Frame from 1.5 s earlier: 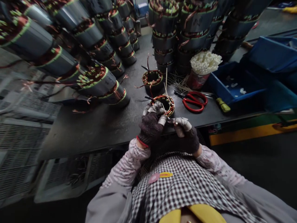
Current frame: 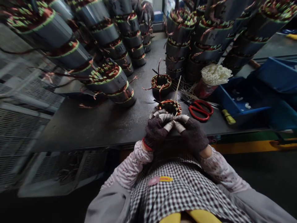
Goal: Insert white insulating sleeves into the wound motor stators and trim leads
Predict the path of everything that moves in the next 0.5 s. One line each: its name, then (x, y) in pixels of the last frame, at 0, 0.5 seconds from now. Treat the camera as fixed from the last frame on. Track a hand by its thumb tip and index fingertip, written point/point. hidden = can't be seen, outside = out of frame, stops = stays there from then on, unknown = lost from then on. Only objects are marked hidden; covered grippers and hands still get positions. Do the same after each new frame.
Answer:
right hand: (175, 122)/(174, 121) (176, 127)/(173, 130)

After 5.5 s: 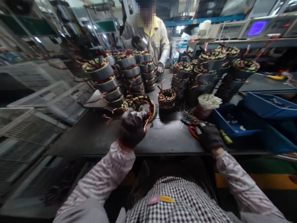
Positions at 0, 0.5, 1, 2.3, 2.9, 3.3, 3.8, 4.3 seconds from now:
white insulating sleeve: hidden hidden hidden (185, 147) (178, 137) (176, 134) (179, 129) hidden
right hand: (196, 126)/(196, 124) (179, 138)/(177, 130) (214, 110)/(215, 112) (195, 165)/(196, 164) (179, 140)/(179, 139) (177, 137)/(175, 137) (181, 136)/(179, 135) (183, 116)/(177, 114)

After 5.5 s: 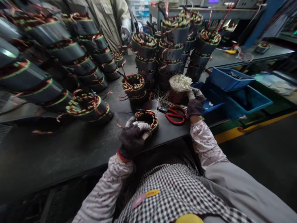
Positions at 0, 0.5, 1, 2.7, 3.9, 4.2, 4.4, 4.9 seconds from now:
white insulating sleeve: (186, 90) (163, 142) (161, 140) (160, 137) (154, 127) stops
left hand: (150, 128)/(150, 128) (149, 129)/(150, 124) (146, 127)/(145, 121) (148, 126)/(146, 119) (152, 128)/(152, 127) (152, 127)/(150, 123) (152, 128)/(152, 127) (152, 128)/(152, 128)
right hand: (187, 88)/(186, 90) (179, 135)/(179, 139) (171, 157)/(164, 153) (170, 155)/(164, 151) (152, 129)/(152, 128) stops

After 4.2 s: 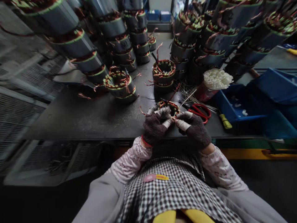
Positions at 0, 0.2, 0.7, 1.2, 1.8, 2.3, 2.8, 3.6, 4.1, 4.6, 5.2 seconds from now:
white insulating sleeve: (174, 120) (174, 120) (173, 120) (174, 123) (176, 127) (175, 97) stops
white insulating sleeve: hidden hidden hidden hidden hidden hidden hidden (220, 102) (180, 130) (178, 127) (175, 122)
left hand: (172, 119)/(171, 114) (172, 119)/(173, 118) (172, 120)/(172, 120) (173, 120)/(174, 118) (174, 124)/(175, 124) (161, 123)/(163, 118) (166, 126)/(171, 126) (169, 123)/(170, 106) (170, 122)/(170, 109) (169, 118)/(170, 110) (168, 117)/(167, 109)
right hand: (173, 120)/(173, 121) (173, 121)/(173, 121) (172, 121)/(172, 121) (174, 122)/(171, 120) (176, 120)/(178, 120) (184, 116)/(186, 108) (185, 110)/(185, 101) (225, 123)/(220, 121) (187, 145)/(185, 138) unknown

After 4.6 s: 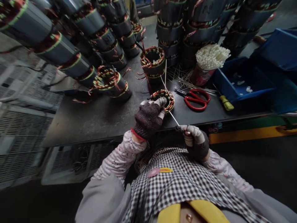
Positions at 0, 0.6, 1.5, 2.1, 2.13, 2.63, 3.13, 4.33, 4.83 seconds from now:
copper-wound motor stator: (162, 102) (163, 102) (159, 103) (164, 97) (164, 97) (167, 99) (163, 107) stops
red-handled scissors: (194, 98) (194, 98) (194, 98) (194, 98) (194, 98) (194, 98) (194, 98) hidden (198, 107)
white insulating sleeve: (172, 117) (170, 113) (169, 110) (169, 107) (169, 108) (170, 113) (184, 114) (184, 114) hidden
left hand: (164, 110)/(164, 101) (163, 108)/(162, 101) (166, 110)/(168, 109) (165, 109)/(167, 108) (165, 109)/(167, 108) (164, 112)/(165, 111) (171, 118)/(169, 109) (164, 119)/(158, 110) (163, 119)/(158, 110)

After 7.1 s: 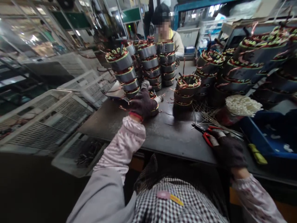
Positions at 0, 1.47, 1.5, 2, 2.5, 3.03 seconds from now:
copper-wound motor stator: (148, 99) (154, 111) stops
copper-wound motor stator: (148, 102) (181, 135) (182, 134) stops
red-handled scissors: (208, 134) (215, 137) stops
white insulating sleeve: hidden hidden hidden (251, 118) (193, 156) (190, 146)
left hand: (163, 102)/(156, 94) (178, 143)/(181, 138) (179, 145)/(180, 139) (188, 144)/(181, 141) (183, 141)/(184, 132) (185, 142)/(186, 140)
right hand: (210, 136)/(209, 132) (227, 125)/(225, 124) (233, 124)/(232, 124) (264, 122)/(261, 123) (199, 177)/(195, 171) (190, 148)/(190, 146)

